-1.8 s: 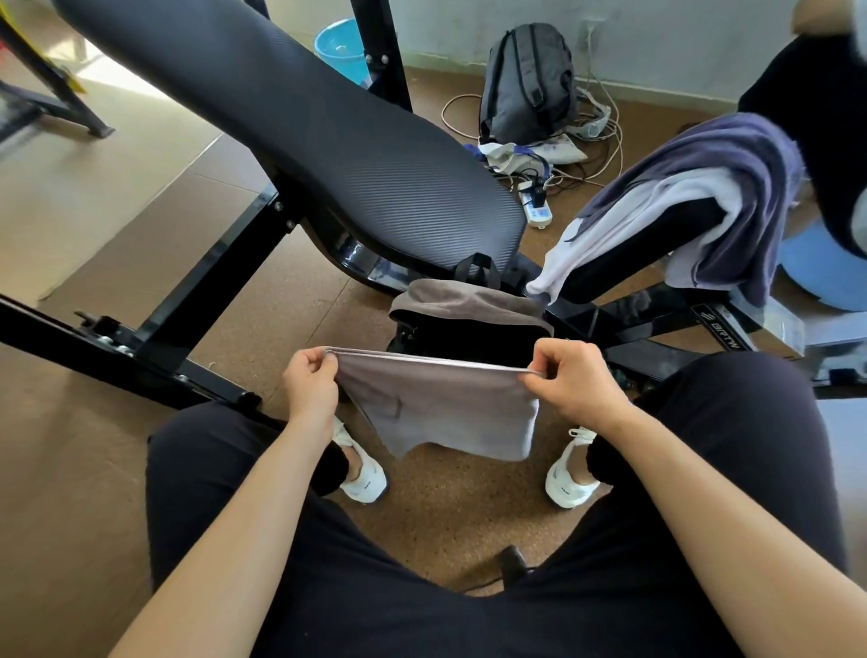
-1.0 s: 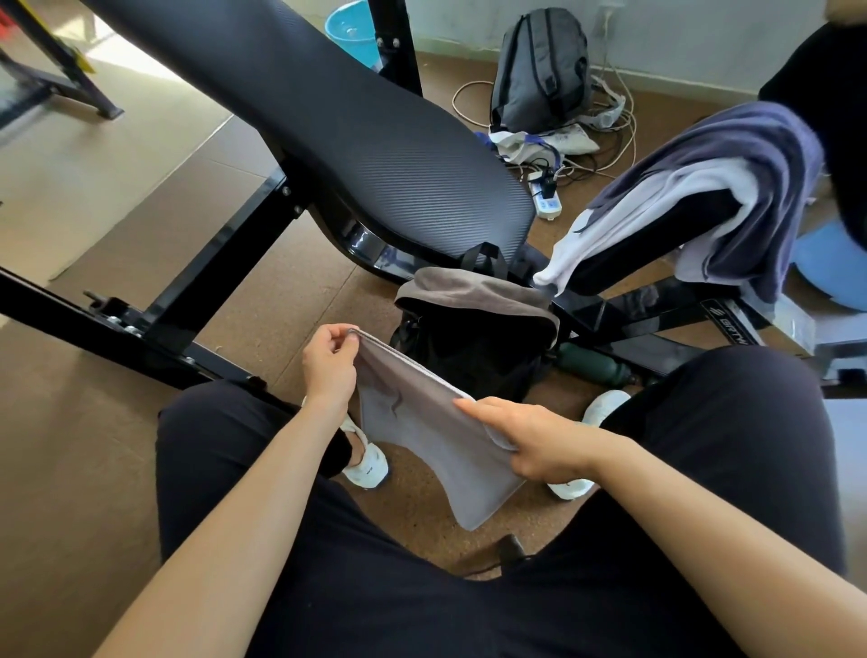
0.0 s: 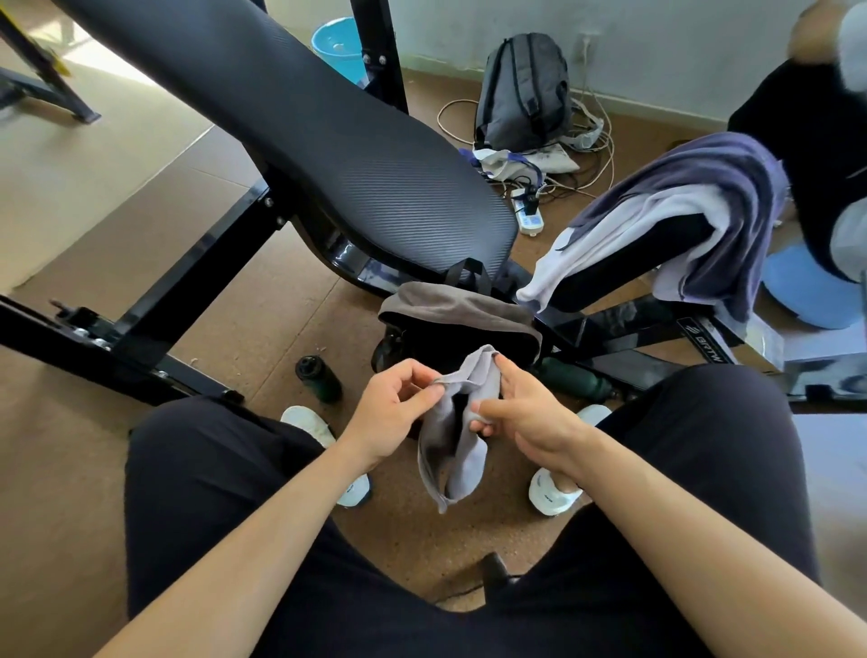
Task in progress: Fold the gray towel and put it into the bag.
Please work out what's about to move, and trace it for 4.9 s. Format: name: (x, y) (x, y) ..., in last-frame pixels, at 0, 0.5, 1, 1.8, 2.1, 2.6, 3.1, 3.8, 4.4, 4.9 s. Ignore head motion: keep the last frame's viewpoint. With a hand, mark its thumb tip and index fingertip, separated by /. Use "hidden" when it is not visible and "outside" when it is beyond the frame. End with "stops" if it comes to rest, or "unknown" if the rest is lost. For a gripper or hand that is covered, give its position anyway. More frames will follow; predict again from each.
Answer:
light gray towel: (457, 427) (455, 408) (450, 434) (450, 400) (429, 423) (481, 423) (491, 381) (466, 371) (463, 409) (455, 402)
left hand: (437, 388)/(443, 386) (471, 432)/(460, 403) (439, 406)/(442, 401) (399, 373)/(401, 372) (436, 389)/(440, 385) (462, 418)/(464, 380) (459, 430)/(458, 414) (360, 342)/(374, 352) (423, 371)/(418, 382) (435, 366)/(457, 379)
right hand: (477, 417)/(472, 370) (466, 428)/(452, 375) (500, 420)/(465, 387) (473, 395)/(501, 392) (435, 427)/(434, 373) (454, 376)/(452, 371) (518, 300)/(518, 296) (572, 318)/(577, 346) (497, 355)/(510, 380) (431, 400)/(446, 381)

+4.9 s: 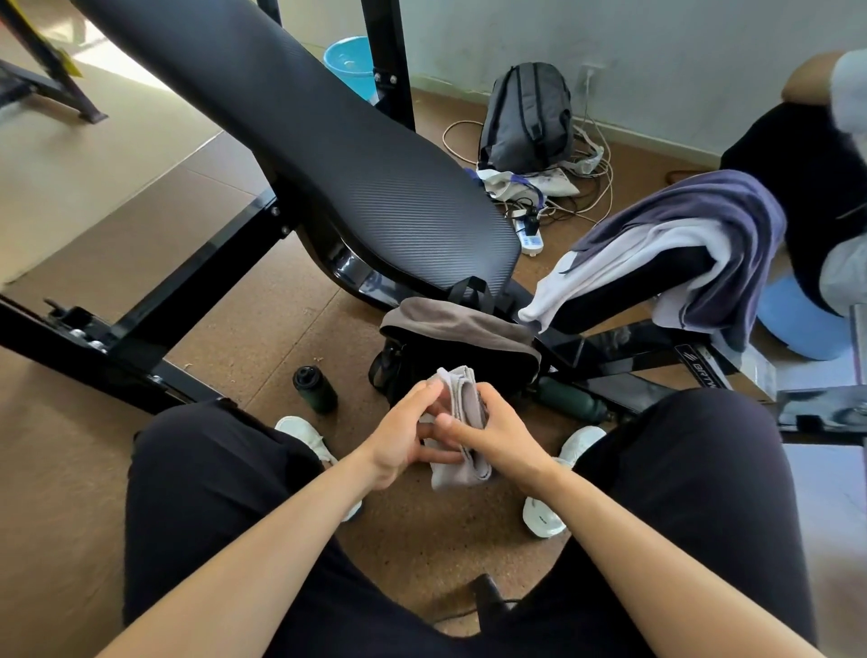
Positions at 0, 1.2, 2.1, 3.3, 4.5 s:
light gray towel: (459, 421) (443, 403) (482, 397) (419, 396) (461, 349)
black bag with gray flap: (458, 346) (458, 346) (458, 346) (458, 346) (465, 323)
left hand: (441, 384)/(461, 398) (439, 419)/(414, 390) (448, 449)/(479, 408) (437, 416)/(421, 360) (460, 350)/(436, 355)
right hand: (436, 419)/(451, 400) (472, 424)/(451, 376) (488, 386)/(487, 362) (495, 350)/(488, 320) (503, 301)/(485, 287)

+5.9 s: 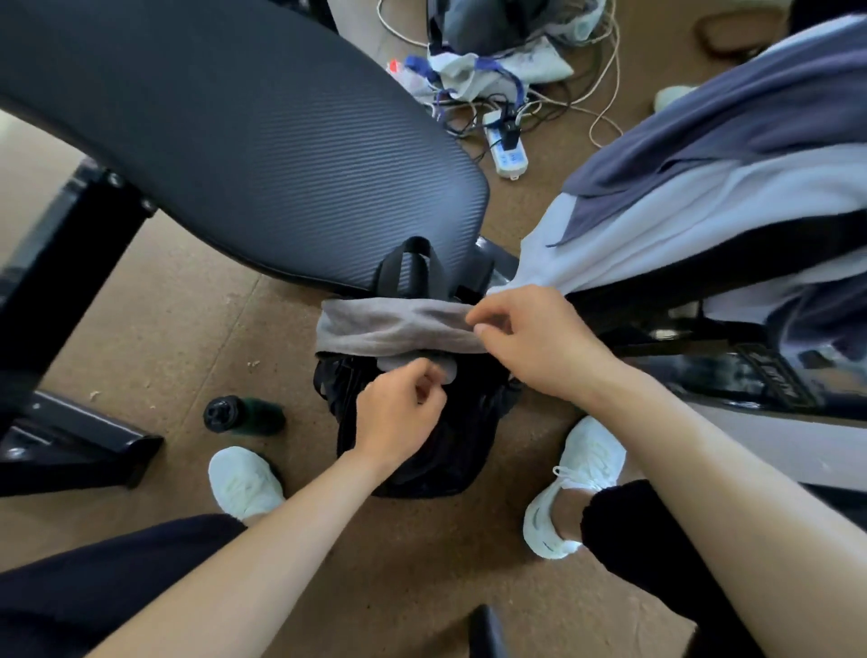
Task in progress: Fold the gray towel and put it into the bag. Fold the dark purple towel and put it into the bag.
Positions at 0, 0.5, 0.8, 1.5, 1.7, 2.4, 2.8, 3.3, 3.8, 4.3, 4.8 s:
dark purple towel: (738, 115) (738, 115) (753, 125) (753, 132) (744, 118) (583, 133) (414, 187) (391, 387) (383, 472) (435, 477) (354, 457)
left hand: (436, 385)/(443, 379) (627, 218)/(628, 205) (763, 125)/(753, 103) (806, 38)/(825, 41) outside (627, 52)/(652, 37) outside/(464, 69) (323, 375)/(375, 376) (227, 578)/(246, 543) outside (159, 558)/(289, 514)
right hand: (480, 321)/(465, 321) (844, 175)/outside (835, 179)/outside (836, 171)/outside (824, 177)/outside (794, 180)/outside (790, 175)/outside (524, 409)/(558, 349) (484, 583)/(460, 610) (538, 489)/(522, 465) (407, 585)/(401, 629)

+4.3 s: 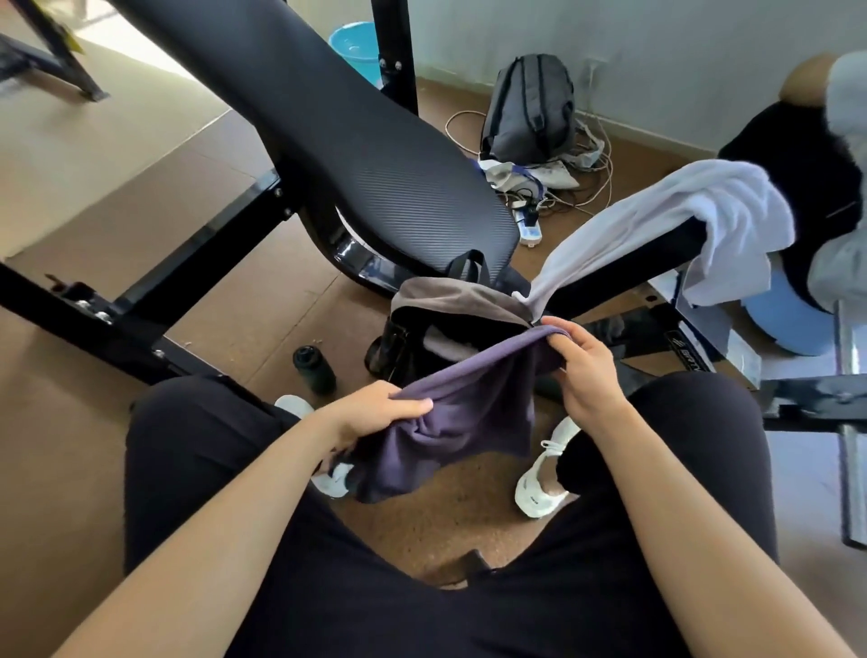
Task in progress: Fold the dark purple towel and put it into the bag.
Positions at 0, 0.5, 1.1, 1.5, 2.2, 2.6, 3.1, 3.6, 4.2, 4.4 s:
dark purple towel: (461, 414) (414, 373) (431, 374) (461, 373) (458, 369) (468, 367) (464, 367) (467, 366) (467, 372) (473, 377)
left hand: (433, 405)/(431, 426) (389, 307)/(431, 319) (393, 337)/(411, 337) (349, 357)/(355, 352) (365, 329)/(379, 328) (354, 344)/(354, 327) (339, 339)/(353, 321) (347, 354)/(352, 345) (351, 335)/(352, 339) (379, 343)/(380, 350)
right hand: (547, 336)/(541, 323) (473, 382)/(463, 415) (483, 359)/(477, 369) (549, 320)/(544, 328) (548, 329)/(537, 330) (568, 320)/(557, 317) (568, 317)/(565, 313) (561, 329)/(564, 315) (562, 336)/(564, 318) (541, 338)/(543, 318)

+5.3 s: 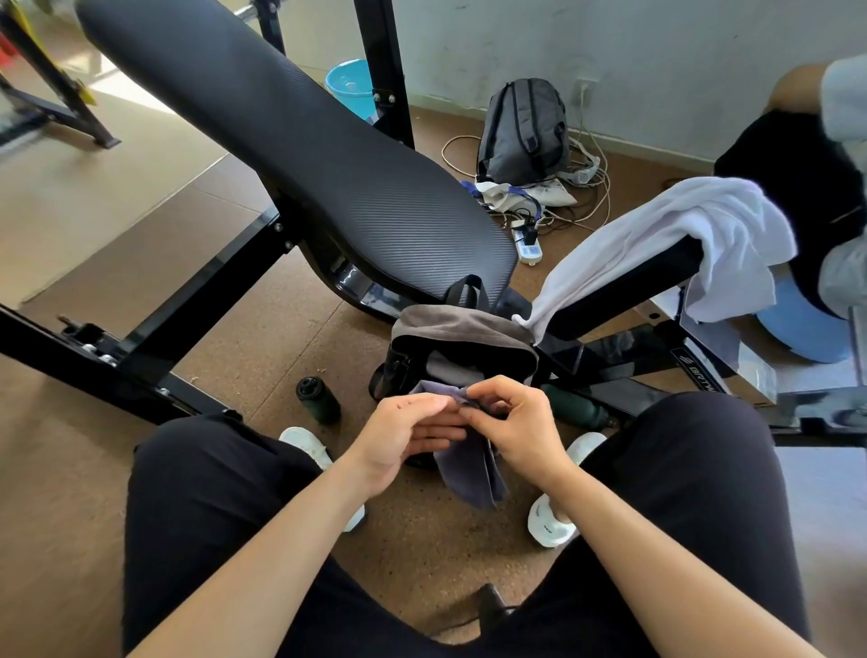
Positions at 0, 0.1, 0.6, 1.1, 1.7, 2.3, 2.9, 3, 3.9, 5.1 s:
dark purple towel: (467, 454) (466, 434) (465, 439) (447, 430) (430, 442) (480, 431) (479, 376) (473, 387) (461, 425) (458, 416)
left hand: (440, 401)/(464, 405) (421, 397)/(441, 387) (424, 403)/(426, 392) (389, 387)/(402, 376) (417, 397)/(427, 387) (454, 460)/(455, 439) (388, 360)/(405, 360) (378, 358)/(396, 358) (443, 382)/(459, 393) (452, 422)/(426, 389)
right hand: (462, 412)/(463, 398) (473, 401)/(473, 390) (486, 404)/(487, 395) (494, 422)/(477, 385) (436, 421)/(451, 423) (487, 377)/(480, 393) (585, 326)/(568, 343) (569, 334)/(555, 356) (447, 406)/(440, 397) (471, 390)/(473, 389)

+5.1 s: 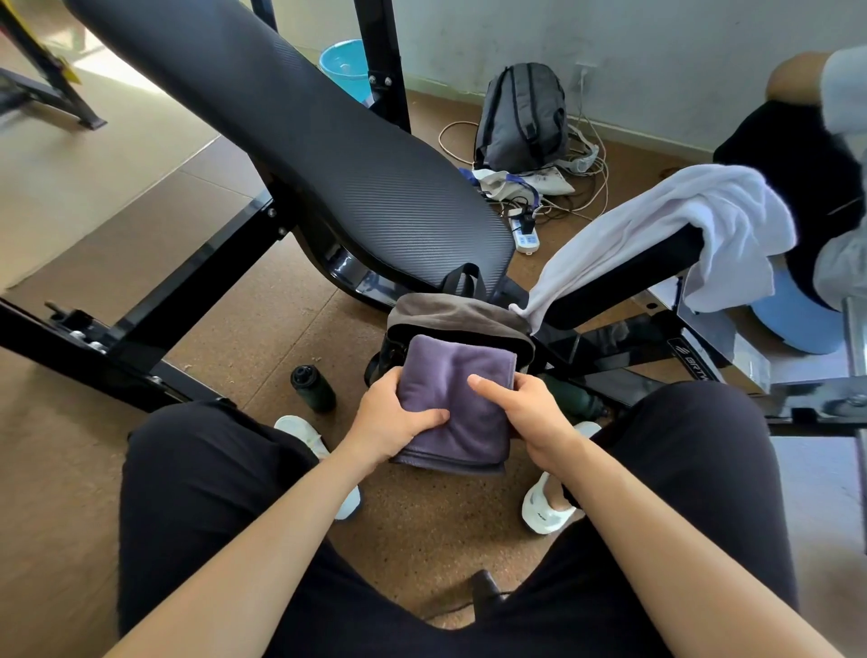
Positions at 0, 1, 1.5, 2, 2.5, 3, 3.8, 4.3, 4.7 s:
dark purple towel: (455, 404) (485, 389) (472, 396) (489, 386) (462, 415) (441, 397) (451, 347) (446, 352) (443, 347)
black bag with gray flap: (454, 330) (454, 330) (454, 330) (454, 330) (454, 330) (454, 330) (463, 309) (462, 304) (462, 300)
left hand: (449, 411)/(423, 377) (469, 416)/(487, 395) (471, 406)/(459, 361) (476, 416)/(463, 428) (470, 426)/(469, 379) (446, 389)/(437, 367) (463, 355)/(430, 340) (470, 372)/(470, 345) (471, 364)/(468, 344)
right hand: (469, 379)/(470, 377) (481, 366)/(477, 356) (490, 356)/(477, 358) (507, 342)/(492, 345) (466, 369)/(454, 374) (483, 366)/(475, 340) (500, 314)/(476, 281) stops

